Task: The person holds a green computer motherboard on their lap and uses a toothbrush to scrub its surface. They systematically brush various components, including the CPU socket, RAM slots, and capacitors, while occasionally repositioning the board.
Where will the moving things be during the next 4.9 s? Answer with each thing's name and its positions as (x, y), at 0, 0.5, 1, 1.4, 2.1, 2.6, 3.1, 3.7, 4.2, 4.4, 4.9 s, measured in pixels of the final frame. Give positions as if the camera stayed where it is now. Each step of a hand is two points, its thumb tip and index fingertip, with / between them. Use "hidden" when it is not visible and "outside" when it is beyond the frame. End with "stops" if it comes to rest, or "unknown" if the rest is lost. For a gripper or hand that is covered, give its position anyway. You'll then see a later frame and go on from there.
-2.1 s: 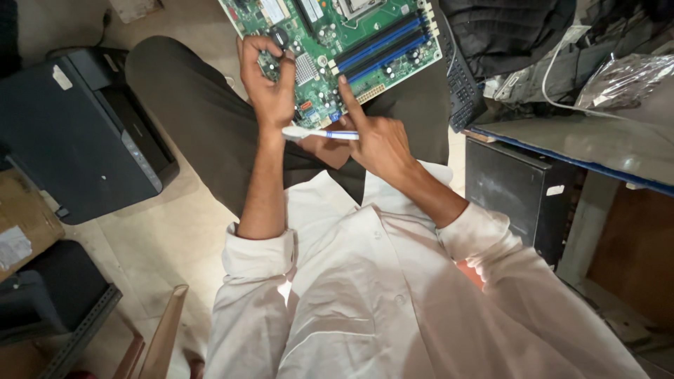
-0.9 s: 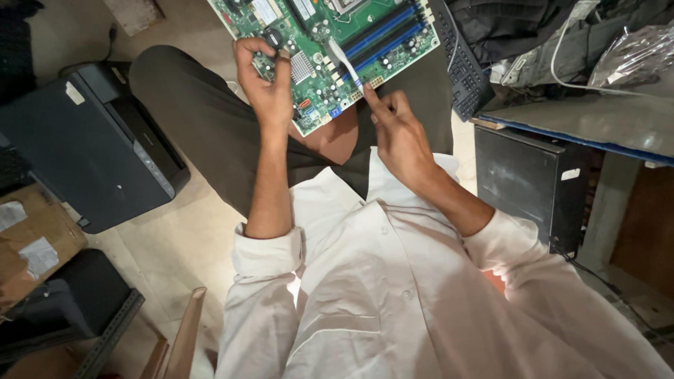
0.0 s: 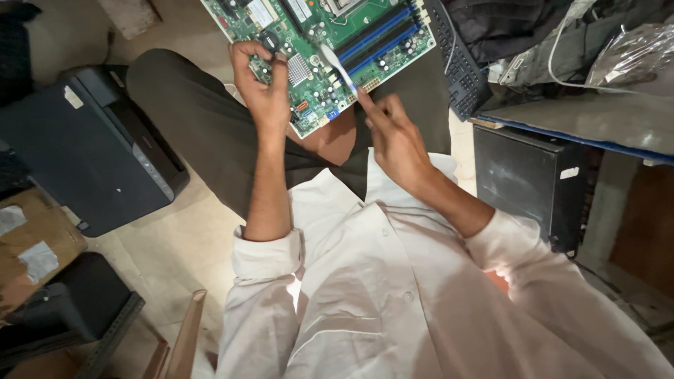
green computer motherboard: (316, 27) (317, 25) (319, 23) (317, 26) (318, 26) (317, 25) (325, 27) (330, 24) stops
white and blue toothbrush: (349, 82) (351, 71) (480, 1) (463, 3) (466, 7) (471, 14) (451, 60) (339, 76) (329, 56) (325, 45) (322, 40)
left hand: (280, 56)/(264, 59) (280, 54)/(266, 58) (284, 56)/(269, 59) (282, 60)/(269, 62) (283, 57)/(269, 60) (283, 55)/(268, 58) (287, 55)/(271, 56) (294, 58)/(277, 55) stops
right hand: (374, 125)/(361, 91) (375, 110)/(364, 77) outside (435, 10)/outside (436, 20)/(426, 3) (440, 30)/(431, 14) (423, 59)/(420, 43) (349, 88)/(349, 72) (340, 78)/(352, 64) (341, 70)/(347, 57) (340, 59)/(350, 44)

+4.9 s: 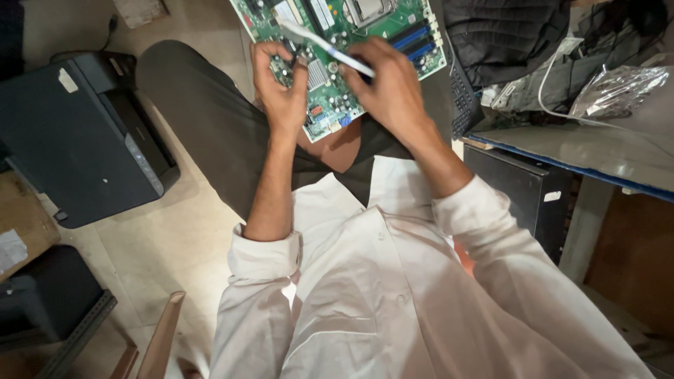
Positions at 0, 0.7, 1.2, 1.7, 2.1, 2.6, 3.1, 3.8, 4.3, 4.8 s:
green computer motherboard: (338, 32) (334, 27) (332, 33) (330, 34) (331, 37) (332, 38) (331, 34) (324, 34) stops
white and blue toothbrush: (332, 49) (462, 6) (465, 2) (454, 9) (469, 10) (452, 15) (460, 27) (447, 79) (443, 99) (413, 101)
left hand: (301, 61)/(286, 58) (300, 55)/(283, 51) (294, 67)/(280, 67) (291, 70)/(277, 72) (289, 72)/(277, 73) (290, 72)/(277, 74) (291, 71)/(277, 73) (282, 69)/(268, 68) stops
right hand: (348, 70)/(358, 56) (464, 27)/(462, 8) (483, 22)/(471, 3) (477, 25)/(465, 2) (480, 22)/(477, 5) (488, 39)/(475, 16) (478, 43)/(469, 27) (454, 97)/(453, 78) (451, 114)/(450, 95) (428, 123)/(424, 99)

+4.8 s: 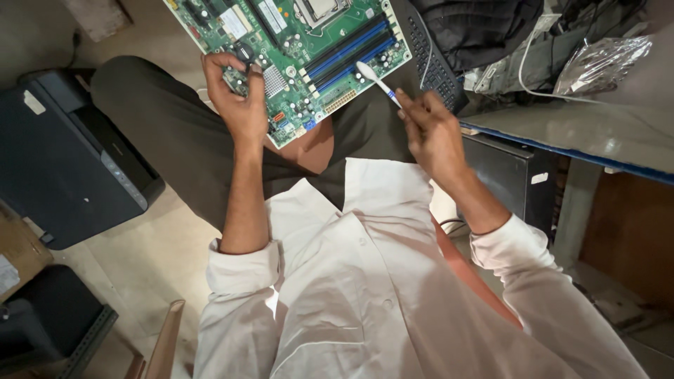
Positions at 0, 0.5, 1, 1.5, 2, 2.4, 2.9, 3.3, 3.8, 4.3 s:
green computer motherboard: (294, 32) (294, 30) (291, 33) (291, 38) (293, 38) (294, 35) (295, 21) (292, 22) (294, 25) (300, 18)
white and blue toothbrush: (390, 94) (401, 105) (415, 107) (418, 106) (411, 105) (404, 107) (430, 97) (404, 84) (441, 60) (422, 66)
left hand: (254, 69)/(239, 71) (252, 68)/(237, 68) (239, 64)/(221, 62) (239, 68)/(220, 68) (242, 68)/(223, 66) (244, 65)/(226, 65) (251, 62)/(235, 62) (247, 62)/(232, 62) (248, 64)/(234, 65) (258, 67)/(247, 65)
right hand: (407, 114)/(400, 91) (414, 123)/(405, 100) (428, 126)/(426, 106) (446, 135)/(427, 107) (441, 133)/(421, 103) (428, 126)/(415, 106) (454, 114)/(438, 96) (424, 89)/(423, 72) (457, 67)/(457, 58) (444, 72)/(448, 62)

